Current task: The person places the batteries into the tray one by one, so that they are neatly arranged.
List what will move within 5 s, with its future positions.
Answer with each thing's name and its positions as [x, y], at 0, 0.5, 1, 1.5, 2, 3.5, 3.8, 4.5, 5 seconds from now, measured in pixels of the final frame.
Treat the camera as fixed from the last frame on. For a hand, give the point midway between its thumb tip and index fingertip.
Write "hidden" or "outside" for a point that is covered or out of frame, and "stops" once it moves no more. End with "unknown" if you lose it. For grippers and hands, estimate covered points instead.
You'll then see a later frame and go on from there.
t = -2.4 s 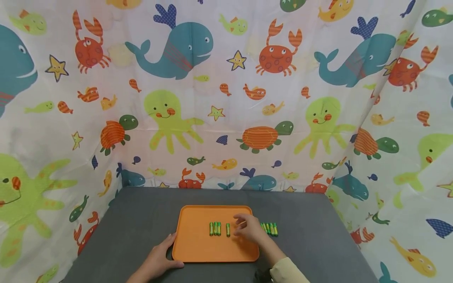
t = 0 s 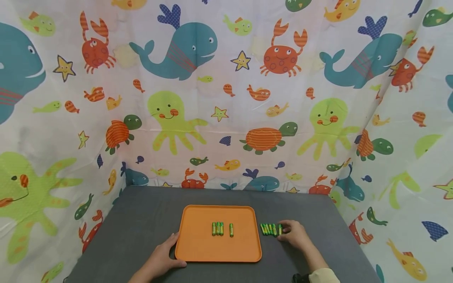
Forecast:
green battery: [280, 230] [274, 223] [262, 219] [250, 221] [241, 225] [229, 228] stops
right hand: [279, 229] [274, 222] [262, 218] [250, 220] [242, 224] [234, 224] [239, 220] [255, 212] [269, 220]

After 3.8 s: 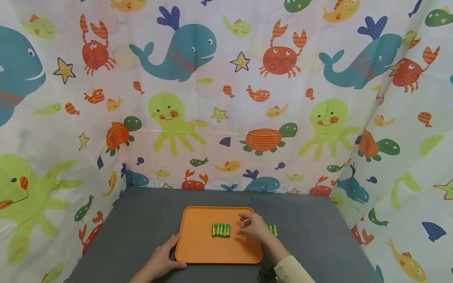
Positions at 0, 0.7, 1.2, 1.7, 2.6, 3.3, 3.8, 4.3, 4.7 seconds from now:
green battery: [275, 230] [275, 230] [275, 230] [275, 230] [277, 230] [262, 222] [245, 222] [234, 226] [231, 230]
right hand: [239, 222] [255, 215] [270, 223] [276, 231] [277, 229] [262, 221] [245, 221] [235, 225] [232, 228]

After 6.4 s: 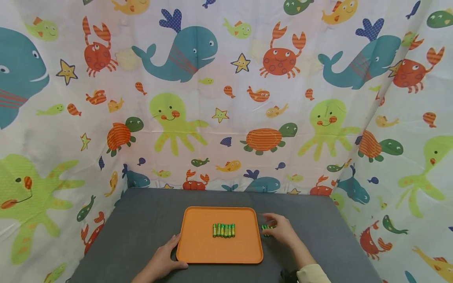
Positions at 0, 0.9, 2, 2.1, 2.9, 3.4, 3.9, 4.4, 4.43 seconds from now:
green battery: [272, 231] [272, 231] [271, 223] [269, 223] [246, 226] [238, 229] stops
right hand: [263, 222] [273, 231] [272, 223] [269, 222] [247, 225] [238, 229] [237, 229] [244, 226] [244, 225]

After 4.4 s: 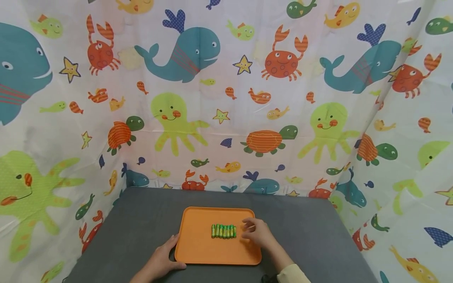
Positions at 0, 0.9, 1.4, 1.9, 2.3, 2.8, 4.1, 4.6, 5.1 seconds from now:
green battery: [268, 233] [268, 233] [268, 233] [271, 234] [268, 230] [254, 224] [237, 233] stops
right hand: [243, 226] [268, 231] [268, 233] [271, 234] [269, 229] [255, 223] [238, 231] [246, 223] [261, 224]

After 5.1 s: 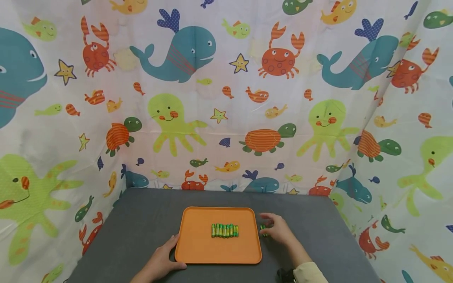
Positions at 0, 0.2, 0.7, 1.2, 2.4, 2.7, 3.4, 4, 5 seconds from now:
green battery: [265, 229] [265, 229] [265, 229] [268, 228] [243, 226] [240, 229] stops
green battery: [262, 230] [262, 230] [262, 230] [262, 230] [262, 230] [262, 230] [262, 230] [262, 230] [256, 223]
right hand: [261, 223] [266, 228] [265, 230] [268, 227] [242, 225] [239, 228] [243, 222] [262, 231] [256, 222]

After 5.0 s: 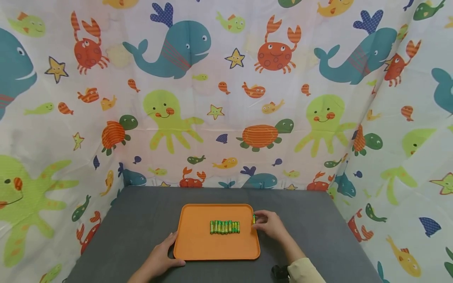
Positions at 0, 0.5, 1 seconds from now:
green battery: [254, 219] [242, 225] [241, 227]
right hand: [254, 219] [243, 224] [240, 226]

